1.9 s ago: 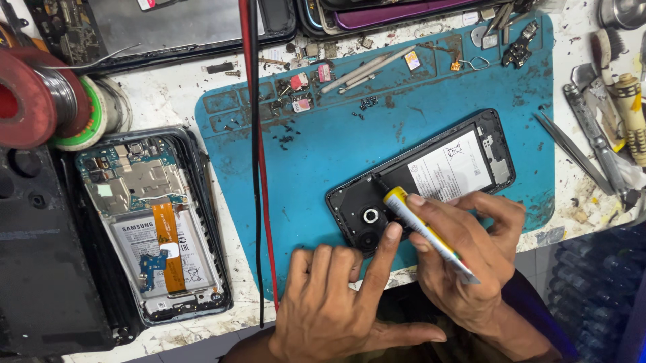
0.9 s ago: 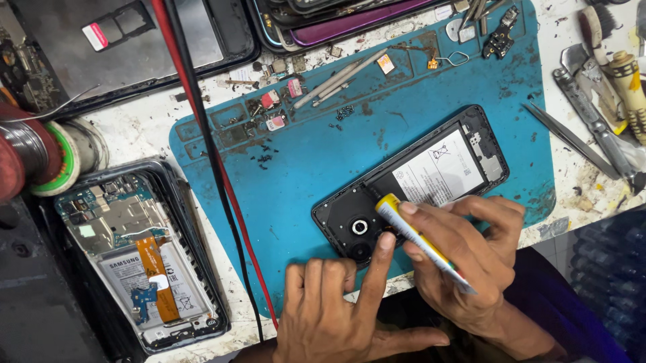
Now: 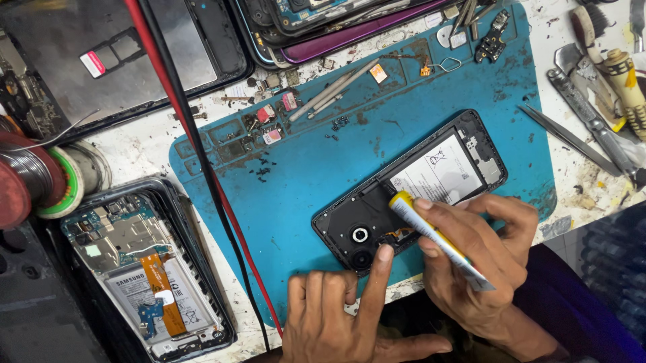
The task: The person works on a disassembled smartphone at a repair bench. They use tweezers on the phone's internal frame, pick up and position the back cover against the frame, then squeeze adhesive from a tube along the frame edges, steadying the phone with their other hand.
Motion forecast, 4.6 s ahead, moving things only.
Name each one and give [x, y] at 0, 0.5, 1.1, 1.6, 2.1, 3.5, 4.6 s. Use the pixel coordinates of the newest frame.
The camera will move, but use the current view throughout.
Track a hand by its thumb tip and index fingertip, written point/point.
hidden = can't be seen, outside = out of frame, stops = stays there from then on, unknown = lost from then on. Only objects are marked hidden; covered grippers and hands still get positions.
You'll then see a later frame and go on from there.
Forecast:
silver and yellow adhesive tube: [438, 240] [488, 228] [448, 238] [445, 233] [448, 231] [471, 217] [481, 212]
left hand: [446, 351]/[380, 247] [443, 349]/[381, 249] [443, 347]/[363, 260] [441, 343]/[363, 264] [438, 344]/[362, 267] [438, 336]/[370, 257] [436, 338]/[367, 259]
right hand: [411, 228]/[425, 207] [455, 211]/[464, 185] [417, 233]/[432, 204] [416, 227]/[430, 199] [420, 223]/[435, 199] [445, 203]/[457, 183] [453, 198]/[467, 176]

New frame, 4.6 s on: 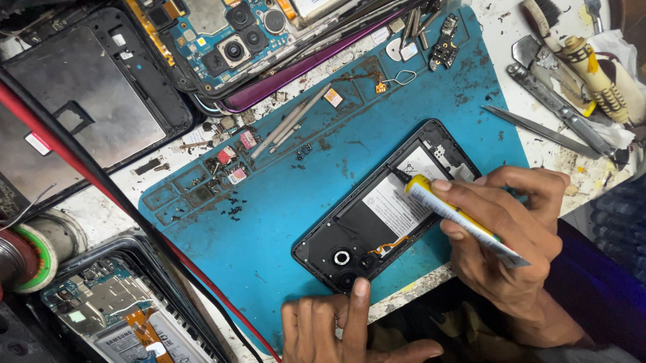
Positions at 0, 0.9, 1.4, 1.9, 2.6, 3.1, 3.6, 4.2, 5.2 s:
silver and yellow adhesive tube: [463, 219] [471, 209] [479, 203] [486, 197] [497, 190] [504, 185] [562, 224] [460, 301] [481, 299]
left hand: [438, 345]/[358, 280] [436, 346]/[356, 278] [437, 343]/[355, 278] [437, 344]/[353, 282] [435, 348]/[350, 283] [434, 352]/[346, 286] [410, 360]/[325, 325] [449, 357]/[408, 294] outside/[444, 319]
right hand: [435, 208]/[444, 185] [442, 195]/[456, 172] [452, 185]/[462, 167] [463, 176]/[471, 161] [473, 171]/[480, 151] [479, 165]/[482, 149] [553, 234]/[535, 190] [439, 307]/[436, 267] [474, 331]/[451, 265]

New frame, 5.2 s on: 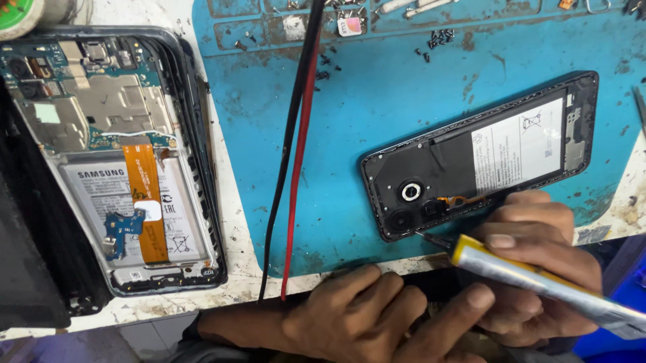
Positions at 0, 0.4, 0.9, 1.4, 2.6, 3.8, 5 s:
silver and yellow adhesive tube: [545, 285] [501, 283] [494, 275] [498, 273] [524, 269] [520, 288] [529, 277]
left hand: [456, 344]/[476, 295] [447, 350]/[436, 266] [452, 350]/[439, 265] [451, 346]/[441, 260] [456, 348]/[451, 266] [460, 351]/[454, 262] [454, 351]/[449, 268]
right hand: [528, 314]/[510, 242] [493, 286]/[474, 235] [483, 284]/[473, 232] [489, 283]/[488, 242] [517, 291]/[518, 247] [517, 292]/[493, 245] [518, 294]/[500, 237]

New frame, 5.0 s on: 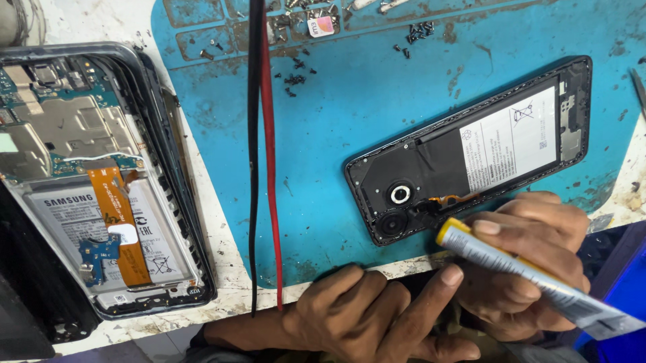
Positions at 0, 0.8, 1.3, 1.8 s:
silver and yellow adhesive tube: [531, 274] [495, 266] [496, 261] [514, 253]
left hand: [458, 353]/[448, 268] [441, 349]/[446, 279] [448, 351]/[444, 283] [449, 351]/[451, 280]
right hand: [521, 293]/[500, 233] [474, 266]/[473, 224] [466, 273]/[475, 214] [496, 271]/[492, 209]

